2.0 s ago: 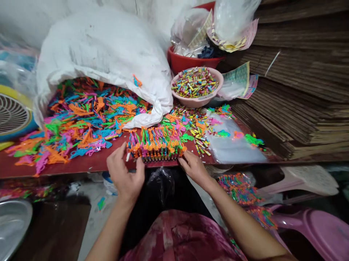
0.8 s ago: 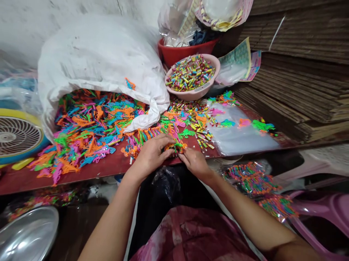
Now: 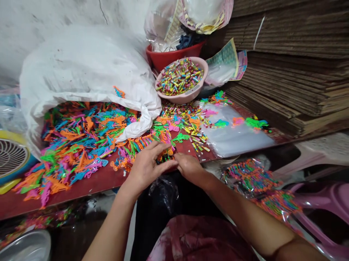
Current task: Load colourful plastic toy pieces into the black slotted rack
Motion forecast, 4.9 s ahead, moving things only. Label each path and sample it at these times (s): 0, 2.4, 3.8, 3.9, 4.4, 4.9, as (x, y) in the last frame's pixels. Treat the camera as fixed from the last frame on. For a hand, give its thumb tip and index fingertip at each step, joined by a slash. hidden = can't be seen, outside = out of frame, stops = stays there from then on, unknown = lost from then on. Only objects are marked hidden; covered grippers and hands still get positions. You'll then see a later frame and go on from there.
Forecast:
black slotted rack filled with colourful toys: (148, 149) (138, 145) stops
bunch of blue and pink toy pieces: hidden hidden (169, 147) (167, 147) (156, 162) (149, 164)
left hand: (175, 161)/(173, 147) (137, 159)/(129, 147) (142, 168)/(140, 164) (140, 170)/(139, 167) (137, 173)/(137, 166) (137, 173)/(136, 162)
right hand: (175, 162)/(174, 162) (184, 127)/(186, 128) (165, 154)/(164, 153) (161, 157)/(162, 157) (154, 169)/(151, 167) (149, 171)/(149, 170)

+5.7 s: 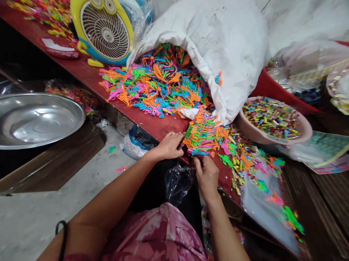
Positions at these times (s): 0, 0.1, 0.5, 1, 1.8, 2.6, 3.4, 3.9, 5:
black slotted rack filled with colourful toys: (202, 134) (202, 134) (202, 133) (199, 133) hidden (215, 144) (212, 145) (210, 146) (209, 148)
bunch of blue and pink toy pieces: (200, 152) (200, 152) (197, 152) (189, 151) hidden hidden hidden hidden hidden
bunch of orange and blue toy pieces: hidden hidden hidden hidden hidden hidden (257, 171) (247, 180) (242, 174)
left hand: (182, 150)/(187, 138) (182, 150)/(187, 138) (192, 160)/(190, 136) (192, 157)/(190, 142) unknown
right hand: (196, 158)/(196, 163) (197, 158)/(196, 163) (194, 157)/(194, 162) (192, 158)/(191, 159) (230, 180)/(224, 174) (250, 163)/(248, 161) (256, 179)/(253, 177) (242, 187)/(237, 184) (234, 177)/(229, 179)

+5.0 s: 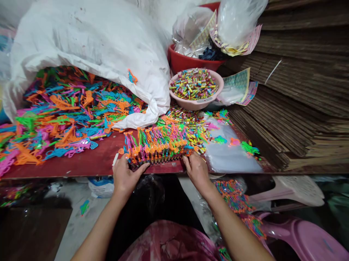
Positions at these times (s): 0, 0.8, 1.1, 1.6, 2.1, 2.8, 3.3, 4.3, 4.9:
black slotted rack filled with colourful toys: (156, 146) (153, 147) (162, 142) (164, 138) (164, 137) (163, 140) (159, 141) (154, 143) (155, 142)
bunch of orange and blue toy pieces: (190, 149) (187, 148) (186, 149) (184, 146) (183, 145) hidden hidden hidden hidden

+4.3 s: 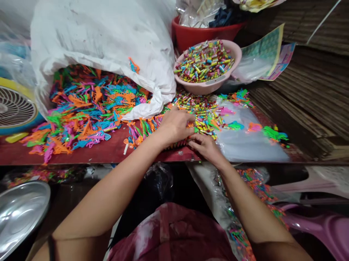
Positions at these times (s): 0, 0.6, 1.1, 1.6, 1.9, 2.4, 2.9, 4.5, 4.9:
black slotted rack filled with colourful toys: (158, 133) (157, 133) (157, 133) (160, 134) (165, 133) (151, 131) (140, 128) (127, 124) (128, 125)
left hand: (192, 127)/(191, 127) (189, 127)/(190, 126) (190, 130)/(192, 128) (192, 132)/(193, 123) (154, 148)/(147, 137) unknown
right hand: (190, 142)/(189, 145) (188, 142)/(190, 145) (189, 143)/(192, 147) (188, 145)/(188, 144) (188, 149)/(187, 150) (162, 162)/(159, 161) (203, 134)/(201, 132) (182, 109)/(180, 108) (188, 110)/(187, 109)

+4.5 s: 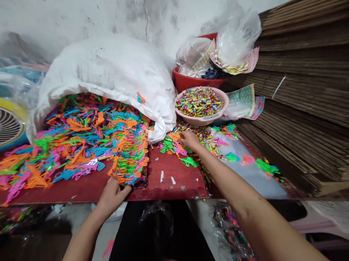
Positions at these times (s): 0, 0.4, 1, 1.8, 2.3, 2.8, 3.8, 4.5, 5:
orange plastic toy gun: hidden hidden hidden (146, 194) (143, 189) (150, 199) (140, 204) (129, 221) (140, 218)
small yellow-green cylinder: hidden hidden hidden hidden hidden (154, 212) hidden (152, 218) (158, 219)
left hand: (130, 185)/(122, 191) (129, 184)/(124, 188) (121, 219)/(122, 206) (149, 210)/(150, 215) (146, 206)/(149, 199) (156, 218)/(160, 208) (138, 222)/(127, 202) (129, 216)/(127, 208) (136, 215)/(133, 207)
right hand: (182, 139)/(180, 137) (188, 140)/(186, 139) (185, 143)/(183, 143) (159, 208)/(157, 205) (144, 207)/(141, 206) (151, 200)/(153, 199) (151, 216)/(147, 214) (154, 222)/(151, 220) (157, 225)/(152, 219)

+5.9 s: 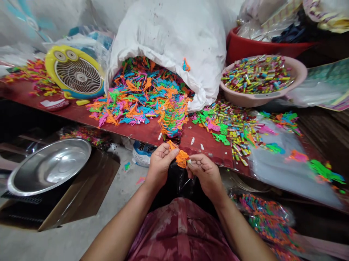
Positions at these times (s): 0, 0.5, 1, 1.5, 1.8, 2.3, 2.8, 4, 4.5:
orange plastic toy gun: (181, 157) (193, 157) (207, 159) (209, 154) (212, 150) (217, 145) (220, 148) (233, 147) (227, 147)
small yellow-green cylinder: (189, 162) (209, 161) (213, 147) (209, 133) (207, 130) (208, 136) (213, 142) (218, 151) (215, 156)
left hand: (179, 150)/(175, 151) (202, 150)/(197, 146) (219, 150)/(212, 152) (215, 139)/(208, 139) (215, 135)/(207, 136) (216, 140)/(210, 142) (220, 146)/(212, 144) (223, 154)/(219, 154) (216, 157)/(217, 159)
right hand: (190, 164)/(188, 161) (210, 158)/(210, 154) (220, 149)/(217, 146) (216, 153)/(216, 151) (212, 155)/(212, 156) (225, 157)/(220, 149) (222, 154)/(221, 152) (232, 156)/(234, 153) (226, 156)/(228, 153)

